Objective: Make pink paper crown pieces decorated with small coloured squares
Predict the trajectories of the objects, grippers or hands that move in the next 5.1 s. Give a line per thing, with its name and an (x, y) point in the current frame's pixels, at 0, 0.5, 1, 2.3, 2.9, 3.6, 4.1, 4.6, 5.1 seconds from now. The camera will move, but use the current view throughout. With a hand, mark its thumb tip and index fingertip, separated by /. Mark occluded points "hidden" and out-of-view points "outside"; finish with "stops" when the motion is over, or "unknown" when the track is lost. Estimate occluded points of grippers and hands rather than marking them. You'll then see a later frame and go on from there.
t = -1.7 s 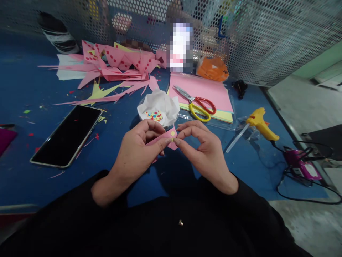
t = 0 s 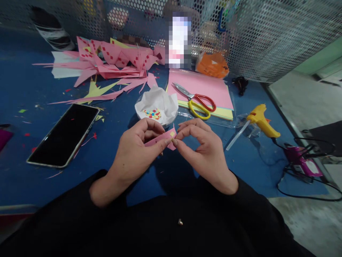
pink paper crown piece: (164, 138) (165, 137) (165, 141) (164, 140) (165, 144) (162, 133) (162, 137) (161, 134) (157, 128)
yellow hot glue gun: (261, 119) (261, 119) (261, 119) (261, 119) (261, 119) (261, 119) (257, 116) (278, 123) (202, 163)
small yellow paper square: (173, 139) hidden hidden hidden (169, 145) (167, 132) (169, 133) (166, 130) (163, 124)
left hand: (173, 137)/(163, 134) (172, 131)/(163, 130) (174, 133)/(171, 145) (176, 140)/(170, 148) (174, 137)/(170, 146) (173, 136)/(165, 143) (173, 135)/(167, 143) (171, 131)/(168, 136) (168, 127)/(163, 128)
right hand: (175, 139)/(177, 142) (176, 139)/(177, 130) (174, 144)/(175, 134) (173, 144)/(175, 135) (173, 145)/(175, 136) (235, 117)/(236, 108) (255, 124)/(257, 125) (250, 129)/(243, 125) (189, 164)/(191, 163)

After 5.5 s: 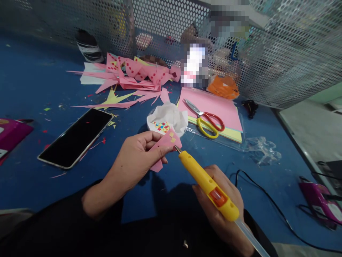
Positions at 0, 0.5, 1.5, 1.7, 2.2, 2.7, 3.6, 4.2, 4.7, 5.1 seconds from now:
pink paper crown piece: (166, 143) (166, 143) (167, 143) (167, 143) (166, 144) (167, 143) (166, 137) (139, 118) (140, 119) (142, 120)
yellow hot glue gun: (207, 185) (206, 184) (206, 185) (206, 185) (206, 184) (204, 182) (267, 140) (269, 147) stops
small yellow paper square: (173, 140) (174, 140) (174, 140) (174, 140) (174, 140) (173, 138) (172, 135) (145, 113) (145, 114) (146, 116)
left hand: (178, 143)/(173, 144) (178, 144)/(173, 145) (179, 144)/(173, 145) (179, 144)/(173, 144) (179, 143)/(174, 145) (174, 143)/(172, 143) (174, 139)/(170, 141) (148, 116)/(148, 116) (146, 118)/(146, 118) (149, 116)/(149, 119)
right hand: (194, 183)/(198, 187) (195, 181)/(198, 187) (195, 180)/(201, 189) (195, 179)/(201, 190) (195, 180)/(200, 188) (194, 179)/(200, 188) (265, 149)/(266, 145) (263, 132)/(261, 119) (172, 126)/(169, 130) (167, 129)/(171, 133)

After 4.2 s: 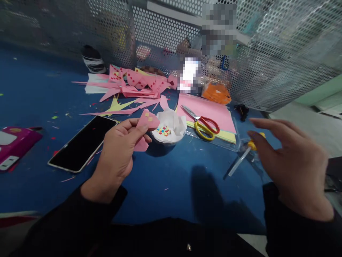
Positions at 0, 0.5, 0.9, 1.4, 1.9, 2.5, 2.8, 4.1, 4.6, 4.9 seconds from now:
pink paper crown piece: (145, 124) (146, 124) (148, 125) (148, 126) (148, 126) (157, 132) (167, 142) (178, 151) stops
small yellow paper square: (150, 119) (150, 120) (151, 121) (152, 122) (152, 122) (162, 129) (172, 139) (183, 148) stops
small yellow paper square: hidden hidden hidden hidden hidden (177, 119) (190, 140) (187, 158) (184, 160) (184, 159)
left hand: (153, 122)/(152, 122) (152, 124)/(151, 124) (155, 122)/(153, 124) (154, 123)/(153, 125) (155, 123)/(154, 125) (164, 131)/(161, 133) (173, 143)/(172, 143) (184, 158)/(180, 158) (182, 161)/(181, 162) (184, 161)/(181, 162)
right hand: (251, 133)/(249, 121) (172, 130)/(170, 134) (168, 133)/(172, 136) (168, 132)/(172, 136) (167, 131)/(171, 136) (179, 117)/(178, 120) (192, 139)/(191, 142) (192, 156)/(189, 158) (191, 158)/(184, 158) (189, 157)/(187, 157)

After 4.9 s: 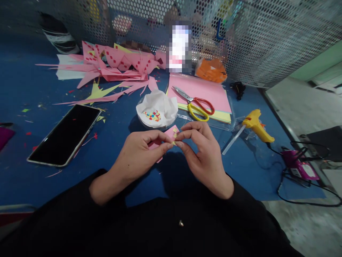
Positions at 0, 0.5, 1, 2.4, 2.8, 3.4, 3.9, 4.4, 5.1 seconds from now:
pink paper crown piece: (168, 136) (170, 134) (169, 136) (167, 142) stops
small yellow paper square: (174, 133) (175, 133) (176, 135) (174, 140) (173, 139) (171, 140) hidden hidden (171, 140)
small yellow paper square: (174, 143) (182, 139) (179, 142) (175, 145) (175, 144) hidden hidden hidden (174, 144)
left hand: (174, 145)/(172, 147) (174, 144)/(172, 144) (174, 137)/(165, 128) (178, 144)/(171, 156) (176, 145)/(171, 154) (180, 146)/(174, 148) (177, 139)/(172, 150) (178, 143)/(171, 151) (178, 145)/(170, 150)
right hand: (179, 141)/(177, 140) (185, 138)/(186, 142) (182, 140)/(182, 144) (180, 144)/(179, 147) (181, 142)/(180, 141) (179, 145)/(179, 139) stops

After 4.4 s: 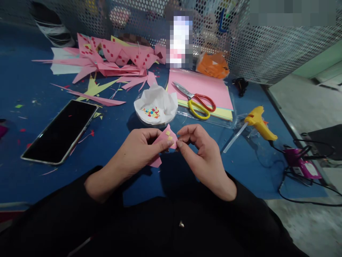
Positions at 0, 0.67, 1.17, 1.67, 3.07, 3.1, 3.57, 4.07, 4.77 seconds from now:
pink paper crown piece: (165, 139) (165, 139) (169, 135) (174, 134) (176, 135) (176, 134) (173, 131) (174, 131) (164, 127)
yellow hot glue gun: (259, 122) (259, 122) (259, 122) (259, 122) (259, 122) (259, 122) (252, 118) (239, 129) (198, 162)
small yellow paper square: hidden (170, 138) (175, 133) (180, 133) (189, 143) (190, 142) (186, 138) (188, 138) hidden
small yellow paper square: hidden (173, 142) (176, 139) hidden (186, 146) (186, 145) (182, 140) (184, 142) hidden
left hand: (177, 141)/(170, 149) (178, 143)/(169, 147) (175, 139)/(169, 144) (173, 134)/(168, 140) (166, 127)/(165, 126) (166, 127)/(165, 126) (163, 123)/(161, 122) (165, 126)/(161, 120) (160, 123)/(161, 122)
right hand: (179, 142)/(179, 136) (180, 142)/(180, 135) (179, 137)/(182, 130) (178, 136)/(186, 125) unknown

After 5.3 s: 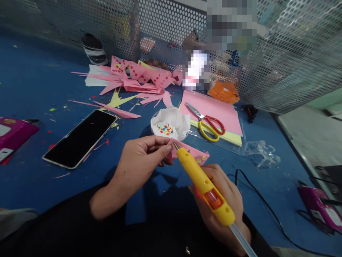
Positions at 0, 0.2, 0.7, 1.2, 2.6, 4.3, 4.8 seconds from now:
pink paper crown piece: (184, 148) (185, 148) (185, 147) (186, 148) (186, 147) hidden (187, 155)
yellow hot glue gun: (205, 186) (204, 185) (204, 185) (204, 185) (203, 183) (274, 145) (267, 148)
right hand: (194, 180)/(193, 178) (193, 180)/(194, 179) (194, 180)/(194, 182) (192, 181)/(194, 182) (193, 178)/(196, 185) (270, 154)/(269, 148) (268, 155)/(271, 161)

